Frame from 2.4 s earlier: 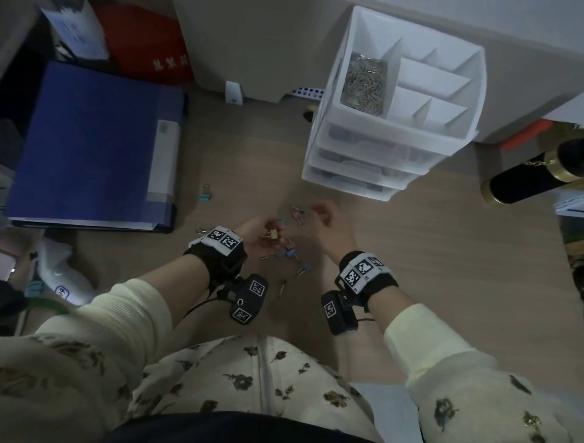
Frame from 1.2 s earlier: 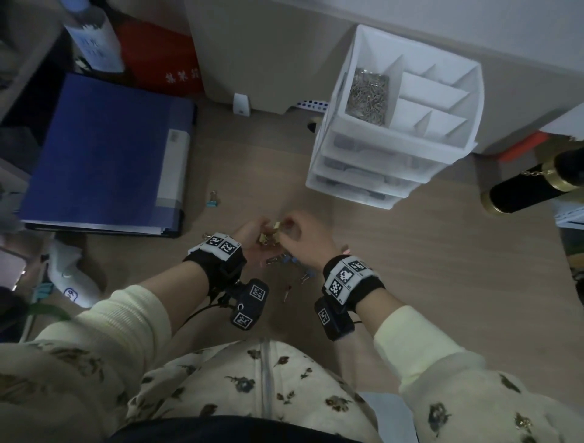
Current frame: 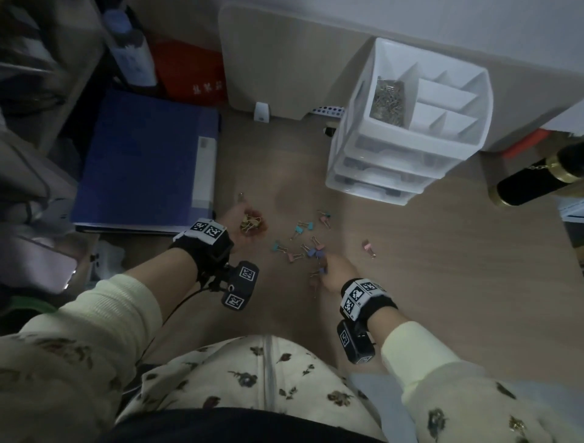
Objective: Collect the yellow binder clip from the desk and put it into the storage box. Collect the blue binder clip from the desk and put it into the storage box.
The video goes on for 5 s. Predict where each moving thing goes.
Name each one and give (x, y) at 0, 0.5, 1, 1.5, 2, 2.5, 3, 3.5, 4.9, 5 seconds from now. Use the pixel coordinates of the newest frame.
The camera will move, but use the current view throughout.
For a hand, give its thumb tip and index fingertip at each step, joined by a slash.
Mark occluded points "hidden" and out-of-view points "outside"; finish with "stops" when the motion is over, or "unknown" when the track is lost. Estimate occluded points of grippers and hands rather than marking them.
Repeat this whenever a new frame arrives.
bunch of yellow binder clips: (251, 222) (250, 220) (228, 241) (242, 230) (259, 235) (266, 220) (358, 165) (462, 107) (421, 128) (421, 128)
left hand: (254, 207)/(260, 212) (252, 203)/(258, 208) (232, 226)/(233, 228) (250, 209)/(247, 219) (266, 222)/(269, 225) (269, 206)/(275, 211) (369, 132)/(385, 141) (372, 76)/(379, 75) (262, 211)/(268, 212) (257, 205)/(264, 207)
right hand: (323, 270)/(319, 258) (327, 251)/(324, 246) (274, 223)/(266, 206) (256, 250)/(250, 237) (354, 239)/(369, 230) (331, 229)/(332, 224) (372, 145)/(350, 136) (469, 96)/(472, 85) (311, 224)/(314, 217) (305, 228)/(309, 220)

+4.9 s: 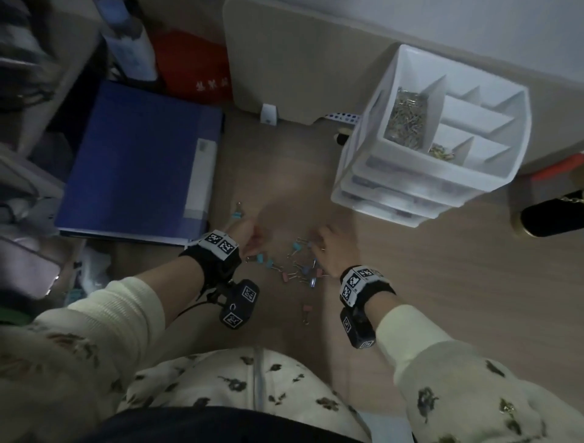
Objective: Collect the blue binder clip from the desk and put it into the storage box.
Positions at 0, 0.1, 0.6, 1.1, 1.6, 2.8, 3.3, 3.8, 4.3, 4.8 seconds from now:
bunch of teal binder clips: (281, 255) (281, 255) (281, 255) (244, 236) (235, 238) (224, 240) (228, 239) (210, 235) (211, 232) (200, 230)
left hand: (258, 226)/(264, 229) (253, 219)/(260, 222) (264, 218)/(271, 221) (258, 225)/(262, 231) (252, 223)/(256, 231) (243, 224)/(249, 233) (254, 226)/(257, 229) (236, 221)/(235, 228) (236, 220)/(243, 225) (230, 227)/(235, 236)
right hand: (311, 242)/(315, 233) (305, 246)/(310, 236) (278, 231)/(285, 225) (290, 243)/(297, 230) (297, 245)/(302, 243) (271, 262)/(276, 253) (250, 237)/(251, 222) (257, 259)/(261, 247) (243, 222)/(243, 214) (253, 224)/(242, 210)

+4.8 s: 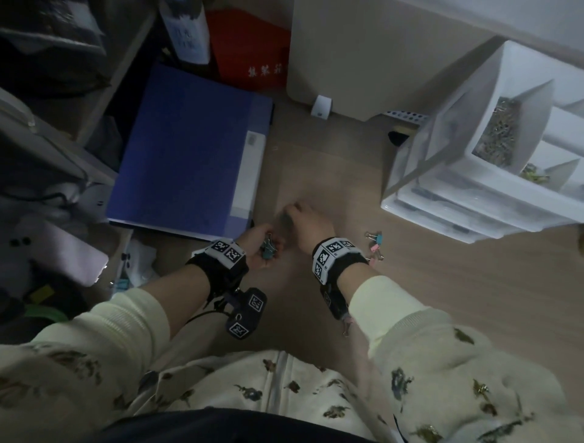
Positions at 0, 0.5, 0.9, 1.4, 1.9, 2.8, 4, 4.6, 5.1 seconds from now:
bunch of teal binder clips: (267, 249) (286, 250) (302, 254) (303, 254) (311, 254) (323, 251) (580, 155) outside outside
left hand: (275, 229)/(281, 240) (294, 233)/(304, 239) (311, 238)/(314, 249) (314, 239)/(319, 246) (323, 239)/(329, 247) (334, 234)/(344, 245) outside outside outside
right hand: (297, 226)/(286, 211) (291, 244)/(299, 236) (376, 243)/(374, 234) (378, 250)/(374, 225) (370, 231)/(370, 233) (384, 268)/(379, 258) outside outside outside

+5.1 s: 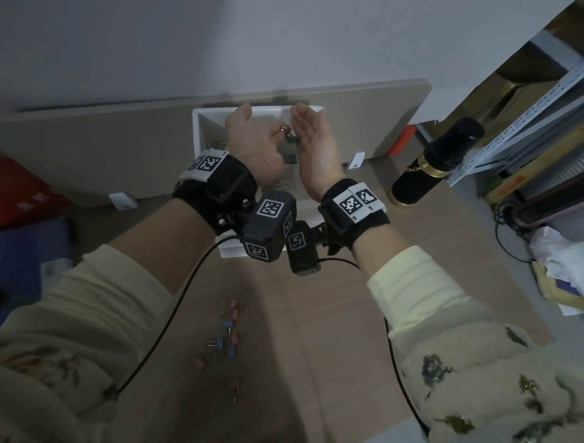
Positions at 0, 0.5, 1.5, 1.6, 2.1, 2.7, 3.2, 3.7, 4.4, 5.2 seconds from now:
bunch of teal binder clips: (290, 137) (283, 157) stops
bunch of blue binder clips: (225, 341) (225, 341) (225, 341) (225, 341) (225, 341) (225, 341) (225, 341) (225, 341) (224, 318) (187, 335)
left hand: (257, 106)/(298, 124) (241, 119)/(277, 136) (201, 310)/(209, 315) (201, 309)/(209, 314) (200, 310)/(209, 316) (202, 309)/(212, 317) (196, 310)/(205, 315) (203, 304)/(212, 309) (189, 311)/(196, 317) (191, 310)/(199, 319)
right hand: (321, 113)/(294, 107) (318, 131)/(296, 130) (233, 331)/(232, 308) (235, 328)/(232, 307) (239, 321)/(231, 309) (233, 321)/(226, 317) (242, 329)/(230, 309) (195, 321)/(204, 306) (217, 320)/(228, 308) (237, 343)/(232, 334)

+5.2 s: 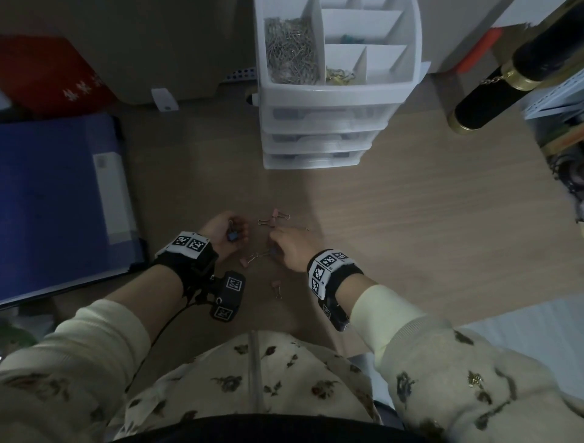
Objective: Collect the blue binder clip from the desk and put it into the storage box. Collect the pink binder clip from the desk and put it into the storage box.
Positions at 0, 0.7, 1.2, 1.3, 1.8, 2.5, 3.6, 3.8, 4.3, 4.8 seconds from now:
bunch of blue binder clips: (234, 235) (247, 226) (236, 232) (231, 229) (226, 232) (285, 179) (388, 57) (382, 73) stops
left hand: (237, 214)/(245, 221) (253, 211)/(260, 218) (244, 216)/(242, 220) (240, 216)/(236, 221) (233, 221)/(229, 227) (288, 156)/(311, 168) outside/(417, 33) outside/(419, 25) (328, 35)/(366, 46) (263, 198)/(271, 203)
right hand: (280, 249)/(274, 241) (312, 213)/(308, 209) (290, 252)/(281, 238) (286, 258)/(278, 243) (270, 282)/(267, 257) (304, 150)/(291, 156) (418, 19)/(396, 7) (421, 29)/(402, 15) (405, 83)/(386, 84) (300, 246)/(295, 231)

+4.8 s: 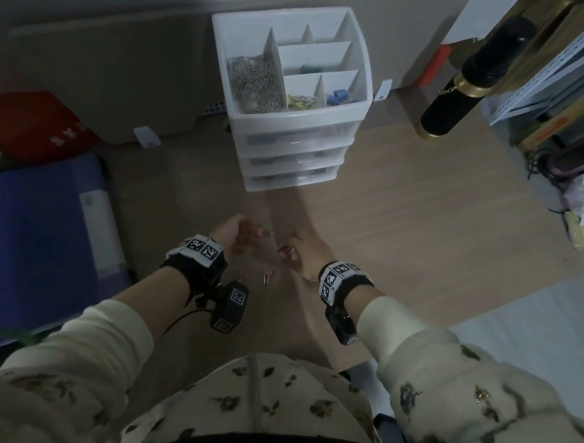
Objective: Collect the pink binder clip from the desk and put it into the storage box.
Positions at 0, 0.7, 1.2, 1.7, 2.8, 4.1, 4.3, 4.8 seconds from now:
bunch of pink binder clips: (268, 260) (268, 260) (268, 260) (232, 249) (217, 250) (232, 232) (231, 223) (261, 70)
left hand: (245, 219)/(253, 223) (250, 222)/(259, 227) (237, 232)/(246, 238) (236, 231)/(243, 237) (224, 233)/(228, 240) (243, 217)/(244, 221) (244, 210)/(251, 212) (258, 48)/(262, 74)
right hand: (287, 262)/(282, 247) (251, 240)/(260, 229) (276, 267)/(269, 261) (232, 251)/(238, 235) (250, 236)/(257, 229) (246, 230)/(240, 217) (237, 222)/(233, 204) (303, 107)/(300, 93)

